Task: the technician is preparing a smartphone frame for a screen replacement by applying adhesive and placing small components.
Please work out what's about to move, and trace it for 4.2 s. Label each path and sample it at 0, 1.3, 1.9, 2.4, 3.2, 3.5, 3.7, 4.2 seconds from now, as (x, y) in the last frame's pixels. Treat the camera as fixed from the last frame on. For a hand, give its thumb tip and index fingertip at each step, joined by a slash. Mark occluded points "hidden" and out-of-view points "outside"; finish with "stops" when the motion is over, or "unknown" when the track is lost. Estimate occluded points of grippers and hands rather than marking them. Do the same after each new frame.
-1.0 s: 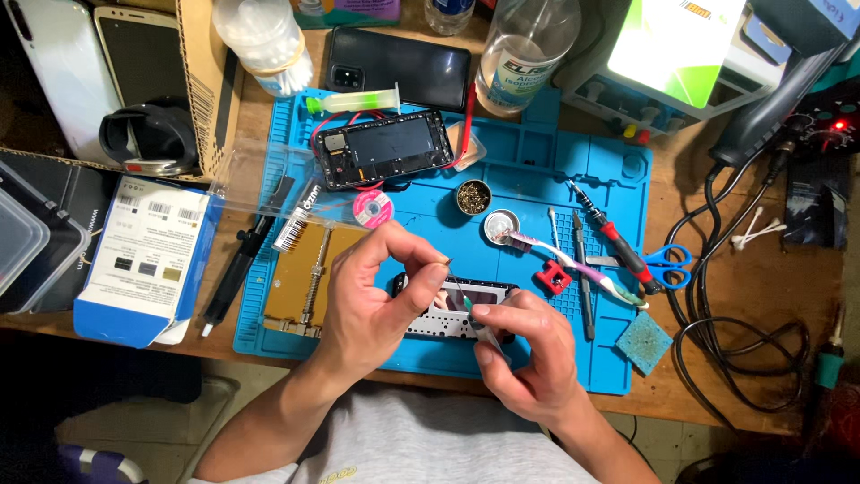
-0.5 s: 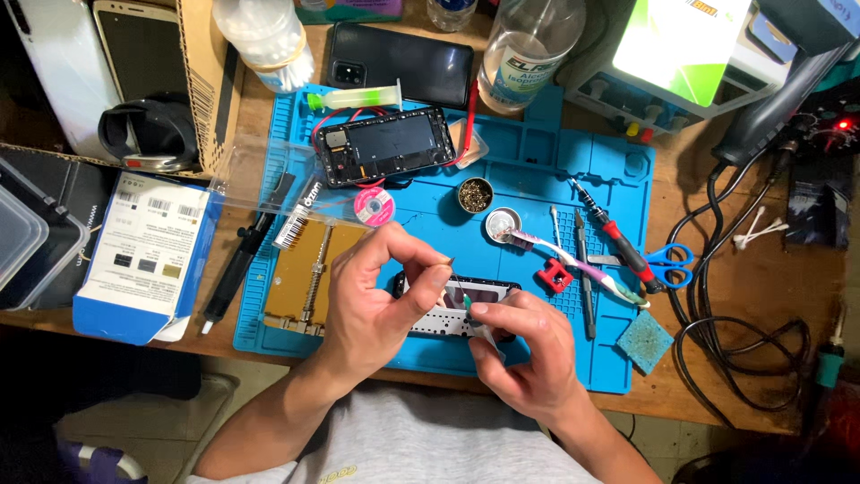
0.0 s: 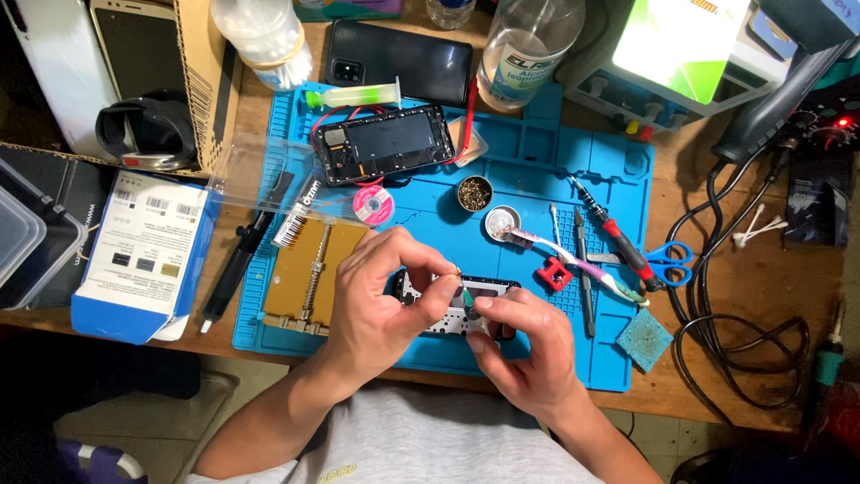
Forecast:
left hand: (454, 277)/(447, 279) (457, 289)/(451, 264) (452, 299)/(454, 287) (452, 296)/(455, 293) (461, 304)/(456, 288) (458, 299)/(455, 293) (452, 301)/(449, 297) (459, 295)/(455, 291)
right hand: (471, 333)/(482, 308) (475, 318)/(480, 300) (476, 315)/(482, 302) (479, 320)/(481, 306) (484, 325)/(484, 307) (481, 325)/(481, 308) stops

